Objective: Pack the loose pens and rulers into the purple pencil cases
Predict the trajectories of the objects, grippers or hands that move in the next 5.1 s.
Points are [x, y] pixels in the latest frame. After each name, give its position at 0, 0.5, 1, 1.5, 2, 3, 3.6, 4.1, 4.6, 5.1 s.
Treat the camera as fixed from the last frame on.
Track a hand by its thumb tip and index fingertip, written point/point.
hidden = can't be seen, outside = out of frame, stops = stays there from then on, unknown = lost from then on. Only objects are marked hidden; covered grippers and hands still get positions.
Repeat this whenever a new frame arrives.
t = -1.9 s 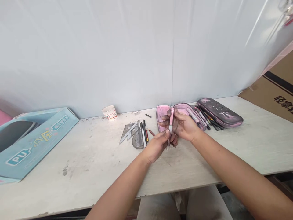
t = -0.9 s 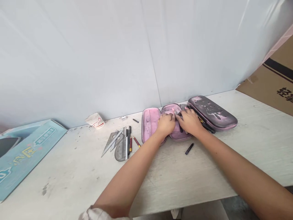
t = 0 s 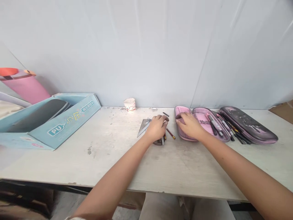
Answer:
small dark pencil stub: [166, 114] [166, 115] [163, 115] [207, 123] hidden hidden hidden hidden hidden hidden
short red pencil: [170, 133] [170, 133] [170, 133] [170, 133] [170, 133] hidden [163, 129] [183, 124] [186, 119] [181, 125]
small silver pencil sharpener: [154, 109] [154, 109] [154, 109] [154, 109] [154, 109] [154, 109] [154, 109] [152, 108] [163, 109] [168, 119]
left hand: [167, 123]/[169, 122] [152, 132]/[156, 127] [163, 118]/[163, 120] [213, 131]/[208, 126] [226, 140]/[217, 126] [161, 135]/[163, 129] [158, 127]/[159, 131] [153, 108]/[153, 107] [165, 110]/[166, 108] [173, 118]/[170, 117]
right hand: [177, 120]/[176, 119] [169, 116]/[171, 115] [166, 120]/[167, 118] [213, 126]/[213, 124] [225, 129]/[223, 127] [168, 128]/[171, 126] [162, 130]/[162, 130] [184, 126]/[183, 125] [188, 121]/[185, 121] [184, 127]/[181, 127]

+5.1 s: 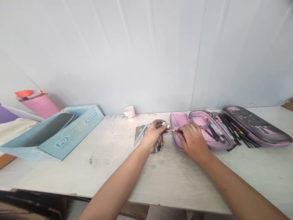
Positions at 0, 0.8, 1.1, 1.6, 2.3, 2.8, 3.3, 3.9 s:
short red pencil: [177, 131] [179, 134] [181, 137] [178, 135] [177, 134] [178, 135] [176, 134] [182, 129]
small silver pencil sharpener: [166, 125] [172, 134] [176, 137] [172, 134] [171, 132] [172, 132] [171, 132] [167, 130]
left hand: [168, 124]/[166, 123] [176, 135]/[175, 135] [176, 141]/[179, 137] [173, 133]/[174, 134] [173, 136]/[173, 134] [174, 136]/[173, 134] [172, 135]/[173, 133] [170, 131]/[170, 128]
right hand: [180, 134]/[178, 133] [179, 136]/[177, 135] [181, 139]/[183, 146] [182, 138]/[183, 140] [172, 132]/[176, 143] [174, 129]/[178, 140] [174, 133]/[177, 140] [182, 132]/[180, 128]

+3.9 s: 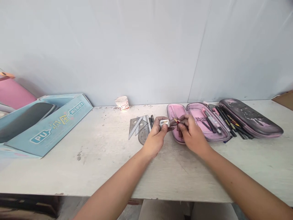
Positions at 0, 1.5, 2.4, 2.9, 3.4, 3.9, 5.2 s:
short red pencil: [180, 122] [204, 128] stops
short red pencil: [157, 135] [157, 135] [157, 135] [157, 135] [157, 135] hidden [158, 123]
small silver pencil sharpener: [164, 123] [86, 137] [96, 125] [101, 119] [156, 102] [200, 99] [200, 109]
small white paper cup: [122, 103] [122, 103] [113, 125] [125, 109] [125, 105] stops
left hand: [168, 124]/[168, 121] [88, 137]/[91, 136] [97, 124]/[100, 119] [103, 122]/[106, 118] [158, 105]/[156, 102] [197, 100]/[199, 97] [150, 128]/[152, 128]
right hand: [180, 125]/[178, 121] [129, 109]/[130, 105] [115, 124]/[116, 125] [127, 109]/[129, 107] [159, 106]/[158, 102] [204, 100]/[201, 97] [158, 127]/[161, 124]

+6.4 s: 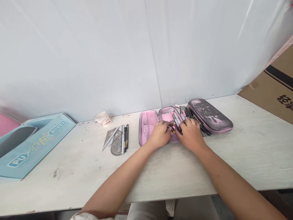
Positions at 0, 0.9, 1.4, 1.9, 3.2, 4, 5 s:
short red pencil: [173, 129] [166, 140] stops
black capped pencil: [127, 136] [129, 139] [137, 133] [160, 124] [153, 132] [158, 126] [163, 134]
black capped pencil: [125, 139] [125, 139] [125, 139] [125, 139] [125, 139] [125, 139] [130, 145]
left hand: [171, 128]/[173, 126] [122, 140]/[125, 133] [125, 141]/[131, 138] [144, 130]/[144, 133] [143, 137]/[144, 131] [151, 139]/[147, 123] [120, 134]/[123, 132]
right hand: [176, 129]/[180, 129] [125, 141]/[130, 139] [136, 135]/[138, 133] [166, 127]/[166, 125] [160, 136]/[160, 133] [166, 130]/[168, 129] [123, 149]/[130, 144]

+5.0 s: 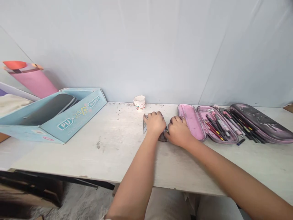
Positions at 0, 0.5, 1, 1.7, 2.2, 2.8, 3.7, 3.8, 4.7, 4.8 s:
black capped pencil: [167, 130] [176, 113] [226, 116] [217, 122] [216, 125] stops
gray transparent set square: [145, 126] [145, 126] [145, 126] [145, 126] [145, 126] [147, 122] [170, 111] [179, 109] [188, 119] [186, 121]
left hand: [161, 116]/[161, 116] [179, 114]/[178, 120] [219, 122]/[216, 118] [204, 122]/[204, 121] [152, 121]/[140, 120] [151, 123]/[140, 122] [168, 123]/[169, 118] [179, 123]/[178, 117] [190, 130]/[190, 117] [177, 124]/[177, 113]
right hand: [165, 132]/[169, 129] [180, 125]/[181, 122] [221, 124]/[221, 126] [222, 126]/[222, 128] [170, 121]/[170, 122] [155, 126]/[152, 124] [170, 117]/[168, 117] [180, 116]/[178, 114] [191, 122]/[188, 123] [192, 121]/[189, 121]

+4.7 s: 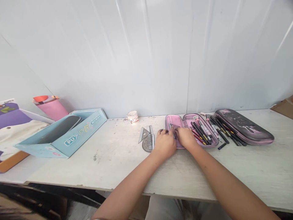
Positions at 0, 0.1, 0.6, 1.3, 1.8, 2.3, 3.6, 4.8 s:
gray transparent set square: [144, 134] [144, 134] [144, 137] [150, 125] [177, 131] stops
gray transparent protractor: [147, 144] [147, 144] [147, 144] [147, 144] [147, 144] [154, 148] [174, 129] [173, 136]
short straight ruler: [152, 137] [152, 137] [152, 137] [152, 137] [152, 137] [152, 137] [152, 137] [144, 137]
left hand: [173, 139]/[175, 127] [162, 134]/[163, 125] [139, 128]/[138, 127] [146, 130]/[145, 123] [178, 138]/[179, 127] [155, 135]/[154, 127] [178, 131]/[180, 130] [143, 126]/[146, 127]
right hand: [177, 131]/[176, 133] [178, 131]/[177, 131] [144, 134]/[149, 132] [153, 131]/[152, 127] [181, 134]/[179, 131] [164, 139]/[163, 134] [178, 132]/[178, 132] [152, 139]/[153, 138]

